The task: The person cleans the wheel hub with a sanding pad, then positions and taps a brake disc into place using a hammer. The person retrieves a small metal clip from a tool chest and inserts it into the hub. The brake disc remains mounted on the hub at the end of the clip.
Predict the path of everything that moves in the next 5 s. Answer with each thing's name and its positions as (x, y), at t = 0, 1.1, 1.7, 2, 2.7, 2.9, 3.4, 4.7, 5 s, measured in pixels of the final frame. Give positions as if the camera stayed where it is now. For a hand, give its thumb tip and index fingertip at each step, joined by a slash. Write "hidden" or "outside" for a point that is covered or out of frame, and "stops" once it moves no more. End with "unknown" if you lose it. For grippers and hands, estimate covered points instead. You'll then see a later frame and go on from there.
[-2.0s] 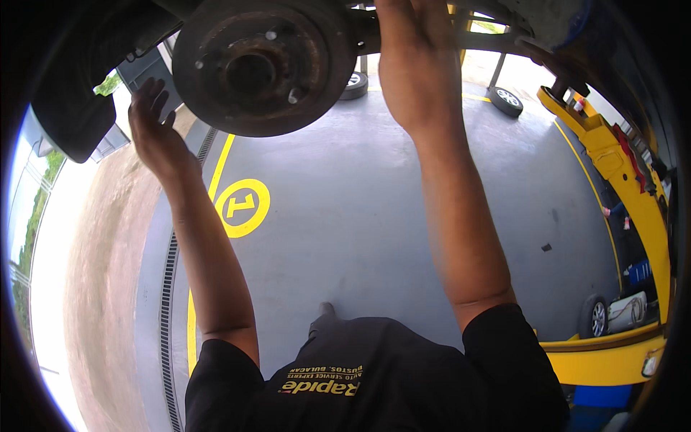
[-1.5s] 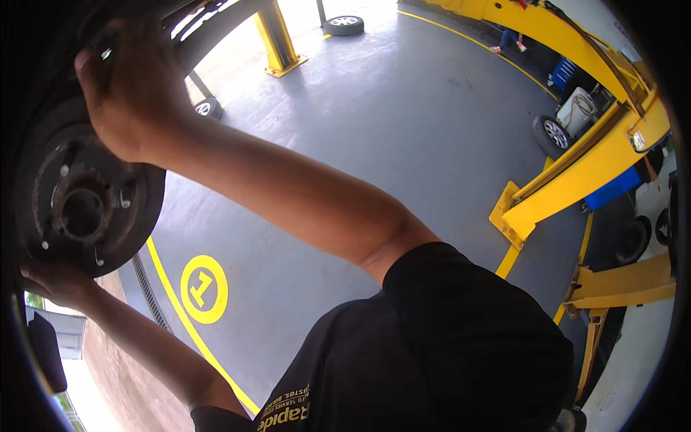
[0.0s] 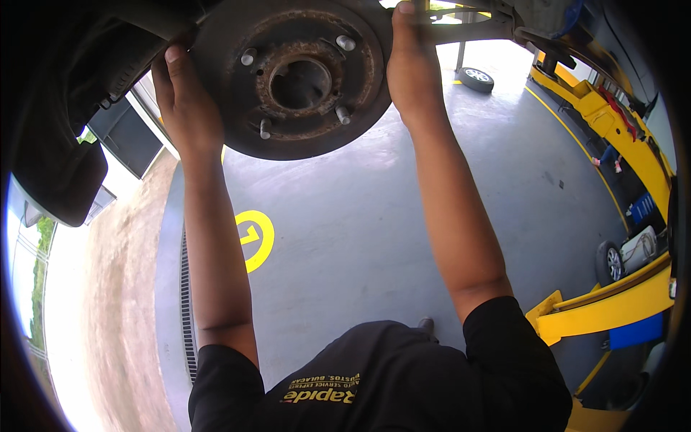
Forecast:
dark square sanding pad: (560, 184) (560, 184) (560, 184) (560, 184) (560, 184) (560, 184) (553, 182) (632, 257) (642, 261)
left hand: (170, 57)/(186, 38) (442, 278)/(443, 274) (457, 261)/(446, 258) (402, 202)/(391, 200) (533, 160)/(530, 161) (529, 168)/(526, 170) (534, 188)/(537, 189) (643, 282)/(641, 284) (653, 293)/(649, 298)
right hand: (415, 5)/(400, 7) (485, 349)/(484, 351) (467, 398)/(463, 398) (472, 378)/(467, 379) (508, 264)/(504, 267) (526, 249)/(519, 250) (524, 198)/(518, 199) (613, 268)/(610, 269) (626, 269)/(623, 276)

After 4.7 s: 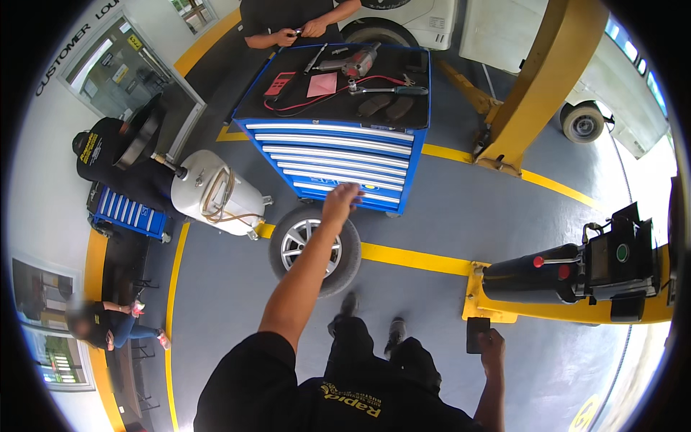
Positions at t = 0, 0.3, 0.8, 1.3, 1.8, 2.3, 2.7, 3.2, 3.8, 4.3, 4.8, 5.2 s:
dark square sanding pad: (477, 335) (457, 301) (407, 249) (413, 234) (403, 184) (394, 192) (381, 187) (345, 193) stops
tool chest drawer with sockets: (326, 130) (326, 130) (328, 133) (323, 158) (314, 169) (323, 167) (323, 167) (323, 167) (323, 167) (323, 167) (323, 167) (330, 166)
small metal bolt: hidden hidden hidden hidden hidden hidden (330, 180) (327, 183) (316, 245) (368, 230) (386, 236) (442, 288)
left hand: (357, 190)/(360, 192) (320, 127)/(326, 131) (314, 127)/(326, 133) (307, 181)/(309, 186) (317, 220)/(315, 227) (338, 210)/(342, 203) (325, 181)/(332, 181) (319, 184)/(329, 183) (312, 246)/(316, 247) (285, 173)/(289, 173) (316, 195)/(320, 191) (332, 215)/(329, 207)
right hand: (475, 332)/(479, 336) (466, 313)/(472, 305) (423, 265)/(434, 257) (428, 240)/(439, 236) (411, 184)/(419, 184) (401, 190)/(411, 190) (387, 185)/(399, 179) (351, 185)/(357, 170) (313, 258)/(323, 269) (377, 232)/(388, 242) (388, 245)/(393, 246) (436, 292)/(442, 287)

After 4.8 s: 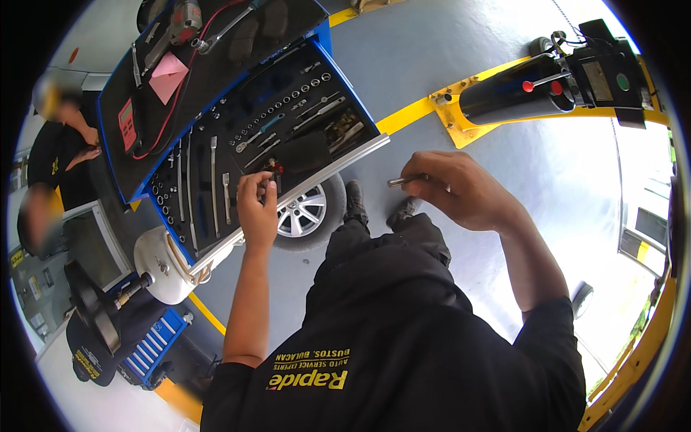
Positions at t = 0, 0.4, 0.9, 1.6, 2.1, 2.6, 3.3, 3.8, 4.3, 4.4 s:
tool chest drawer with sockets: (257, 146) (259, 147) (245, 143) (246, 148) (243, 151) hidden hidden hidden hidden hidden
small metal bolt: (401, 181) (468, 175) (426, 87) (354, 88) (384, 21) outside outside (573, 21) (630, 92) (644, 109)
left hand: (273, 184)/(272, 176) (304, 186)/(295, 181) (283, 169)/(280, 174) (293, 175)/(289, 176) (320, 135)/(315, 129) outside outside (571, 17)/(570, 20) (630, 89)/(628, 91) (643, 106)/(642, 108)
right hand: (413, 190)/(415, 185) (466, 182)/(466, 173) (429, 98)/(428, 94) (355, 97)/(358, 89) (385, 29)/(388, 30) outside (498, 3)/(496, 7) (531, 67)/(526, 71) (566, 111)/(562, 112) (557, 120)/(552, 121)

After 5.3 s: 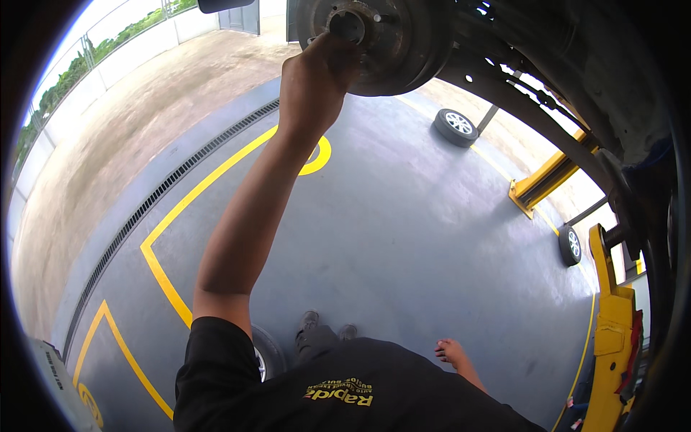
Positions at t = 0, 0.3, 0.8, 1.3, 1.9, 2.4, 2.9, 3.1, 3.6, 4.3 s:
small metal bolt: hidden hidden hidden (363, 214) (351, 143) (425, 59) (410, 46) (419, 46) (461, 133) (460, 107)
left hand: (353, 55)/(351, 51) (367, 74)/(369, 61) (369, 86)/(377, 74) (363, 212)/(371, 205) (325, 146)/(336, 127) (393, 51)/(395, 23) (403, 61)/(401, 29) (405, 57)/(398, 29) (319, 99)/(311, 84) (367, 160)/(375, 162)
right hand: (437, 343)/(435, 344) (420, 349)/(419, 349) (414, 354)/(413, 356) (408, 256)/(409, 245) (352, 160)/(357, 143) (424, 71)/(435, 56) (404, 50)/(421, 54) (412, 47)/(437, 63) (459, 137)/(462, 171) (462, 110)/(464, 144)

